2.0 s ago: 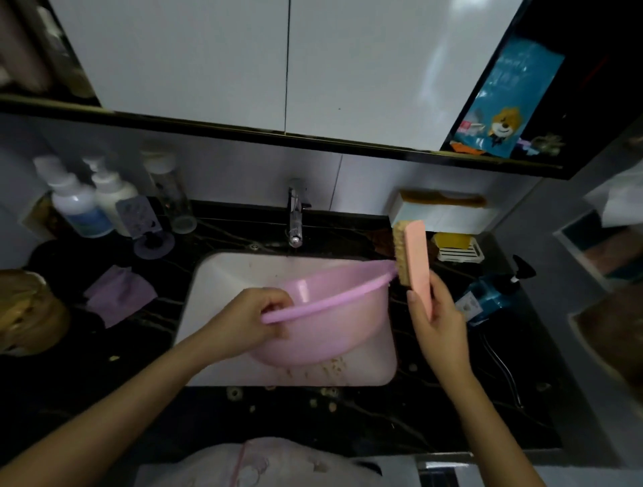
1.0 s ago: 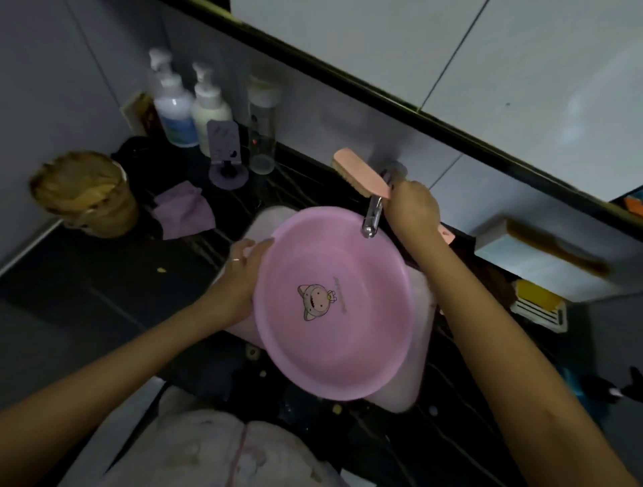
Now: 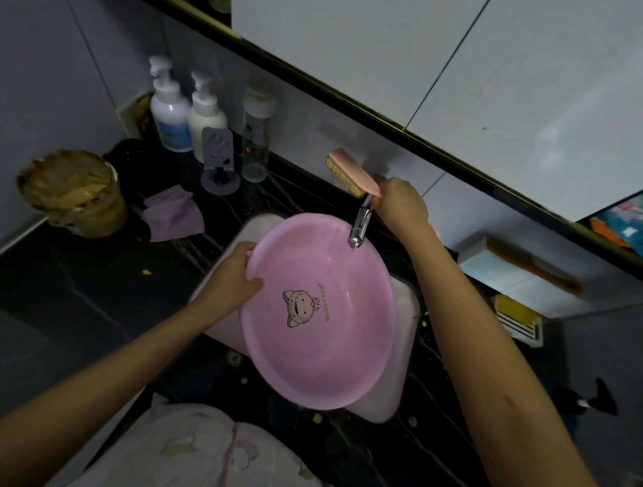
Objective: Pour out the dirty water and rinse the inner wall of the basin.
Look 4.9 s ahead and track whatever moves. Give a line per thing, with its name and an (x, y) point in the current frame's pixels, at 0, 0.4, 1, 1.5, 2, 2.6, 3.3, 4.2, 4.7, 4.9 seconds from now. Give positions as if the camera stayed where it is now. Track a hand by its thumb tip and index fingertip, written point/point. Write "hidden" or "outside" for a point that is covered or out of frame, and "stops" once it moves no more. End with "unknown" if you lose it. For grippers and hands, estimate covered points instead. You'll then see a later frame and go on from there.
pink plastic basin: (318, 310) (317, 311) (317, 313) (317, 313) (318, 314) (301, 295) (307, 295) (301, 293) stops
pink scrub brush: (368, 186) (366, 185) (367, 185) (366, 182) (366, 181) (357, 306) (352, 289) (344, 346) (354, 306) (362, 296)
left hand: (265, 278)/(262, 247) (263, 277)/(263, 245) (263, 276)/(268, 243) (262, 278)/(269, 243) (264, 278)/(270, 243) (252, 252)/(261, 216) (257, 255)/(276, 217) (251, 259)/(268, 224) (247, 265)/(266, 225) (243, 265)/(264, 227)
right hand: (377, 196)/(374, 185) (377, 195)/(375, 186) (378, 197)/(377, 190) (378, 195)/(377, 191) (380, 196)/(380, 192) (357, 317)/(367, 273) (357, 295)/(356, 283) (345, 341)/(347, 344) (353, 299)/(360, 304) (364, 295)/(373, 303)

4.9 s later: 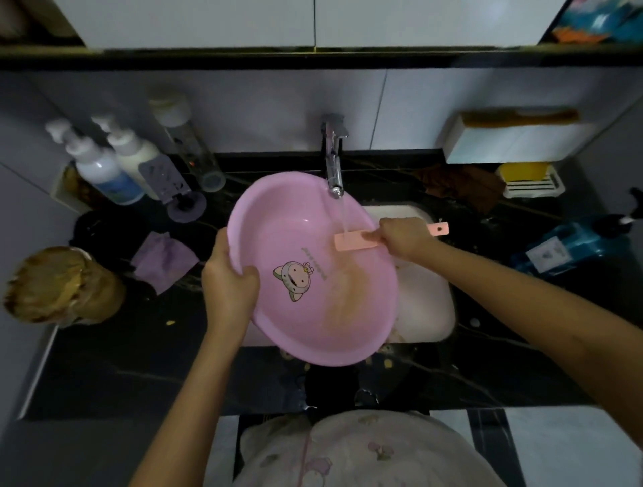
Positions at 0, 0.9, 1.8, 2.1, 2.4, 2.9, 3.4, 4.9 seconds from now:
pink scrub brush: (372, 238) (349, 206) (369, 298) (318, 338) (315, 343) (368, 234) (399, 302) (341, 221)
left hand: (243, 269)/(242, 225) (243, 270)/(233, 222) (244, 270)/(233, 229) (242, 274)/(233, 233) (238, 273)/(234, 235) stops
right hand: (373, 236)/(386, 239) (362, 208)/(350, 202) (389, 299)/(374, 295) (318, 339)/(311, 339) (320, 341)/(303, 335) (365, 231)/(382, 241) (414, 306)/(393, 304) (357, 216)/(357, 215)

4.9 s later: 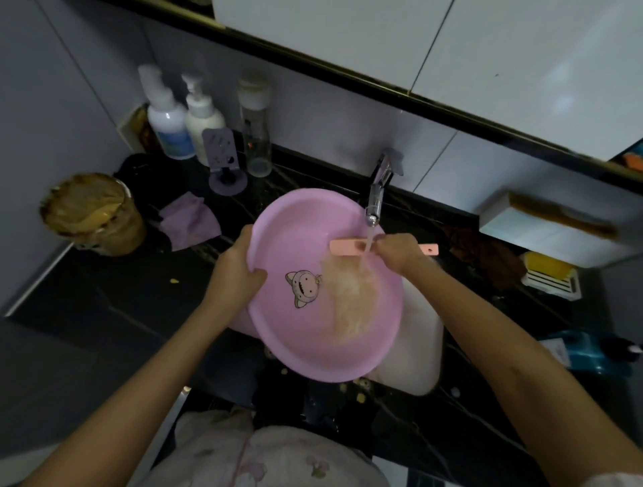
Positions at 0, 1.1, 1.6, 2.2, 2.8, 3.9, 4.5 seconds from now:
pink plastic basin: (325, 285) (324, 286) (325, 285) (327, 285) (323, 285) (339, 293) (339, 293)
pink scrub brush: (364, 247) (356, 334) (282, 271) (269, 263) (319, 352) (302, 302) (406, 306)
left hand: (262, 266)/(266, 227) (261, 273)/(263, 236) (265, 270)/(263, 237) (262, 260)/(269, 235) (254, 266)/(264, 234) (275, 284)/(272, 254) (269, 283)/(260, 249)
right hand: (380, 248)/(380, 246) (372, 343)/(363, 337) (276, 267)/(268, 271) (263, 259)/(259, 251) (338, 359)/(308, 345) (312, 319)/(298, 289) (406, 320)/(426, 309)

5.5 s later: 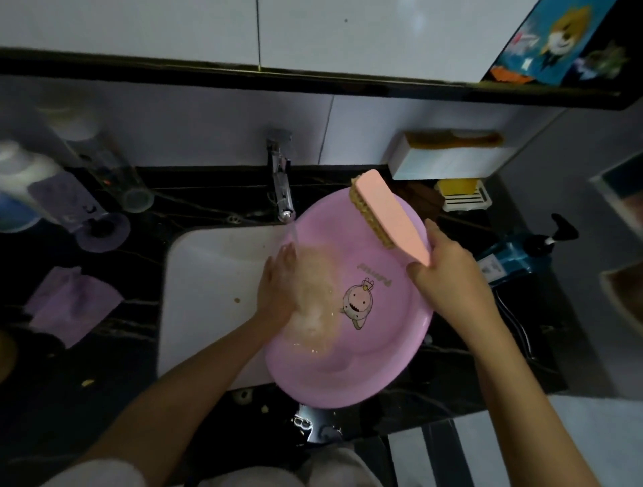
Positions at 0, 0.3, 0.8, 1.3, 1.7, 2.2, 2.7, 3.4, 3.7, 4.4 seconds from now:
pink plastic basin: (349, 298) (349, 297) (375, 266) (369, 275) (345, 278) (347, 296) (344, 297) (342, 296) (344, 296) (297, 316)
pink scrub brush: (400, 226) (399, 224) (401, 189) (366, 218) (457, 212) (424, 218) (401, 211) (402, 216) (411, 218) (377, 285)
left hand: (299, 288)/(289, 253) (283, 332)/(280, 341) (262, 296)/(273, 295) (274, 304)/(286, 297) (295, 329)/(288, 295) (322, 302)/(320, 274) (318, 308)/(325, 280) (314, 301)/(314, 272) (300, 344)/(300, 336) (196, 312)/(196, 288)
right hand: (411, 258)/(424, 212) (412, 259)/(412, 221) (408, 217)/(409, 159) (399, 244)/(393, 179) (414, 253)/(410, 230) (411, 262)/(416, 217) (401, 262)/(406, 215) (403, 267)/(407, 221) (411, 268)/(412, 222) (377, 300)/(371, 291)

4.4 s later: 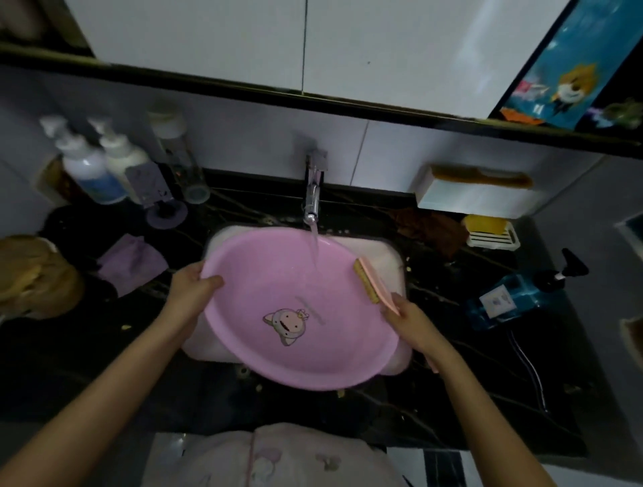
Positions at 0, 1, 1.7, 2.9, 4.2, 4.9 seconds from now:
pink plastic basin: (303, 306) (289, 288) (286, 290) (287, 293) (282, 289) (280, 289)
pink scrub brush: (384, 295) (338, 307) (339, 307) (359, 280) (265, 374) (353, 341)
left hand: (219, 282)/(224, 264) (221, 266)/(220, 231) (220, 268)/(205, 217) (222, 269)/(210, 213) (215, 273)/(205, 227) (217, 274)/(206, 230)
right hand: (381, 308)/(377, 301) (342, 311)/(336, 307) (348, 306)/(343, 305) (354, 276)/(369, 275) (258, 363)/(249, 371) (366, 353)/(353, 337)

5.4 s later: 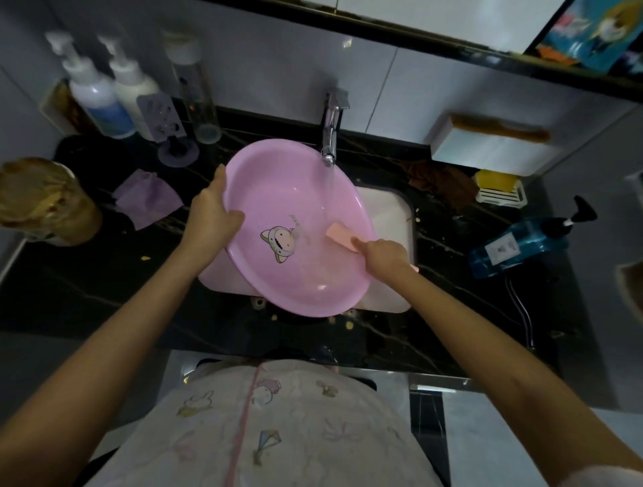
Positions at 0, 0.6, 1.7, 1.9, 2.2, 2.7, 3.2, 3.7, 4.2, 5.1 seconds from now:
pink plastic basin: (300, 228) (301, 230) (302, 230) (304, 230) (304, 232) (308, 235) (349, 238) (363, 246) (367, 247) (370, 242)
pink scrub brush: (354, 242) (266, 263) (321, 180) (352, 204) (351, 256) (375, 258) (470, 211) (458, 188) (457, 184) (462, 176)
left hand: (236, 210)/(227, 163) (236, 211)/(221, 162) (239, 212)/(235, 164) (238, 214)/(232, 163) (238, 217)/(229, 168) (246, 226)/(233, 186) (274, 239)/(263, 232) (312, 257)/(314, 232) (330, 260)/(338, 244) (318, 279)/(333, 270)
right hand: (364, 254)/(352, 235) (275, 264)/(260, 249) (340, 178)/(316, 164) (347, 201)/(357, 197) (355, 259)/(357, 255) (366, 265)/(388, 265) (434, 234)/(434, 221) (429, 217)/(425, 209) (425, 217)/(426, 197) (420, 211)/(421, 190)

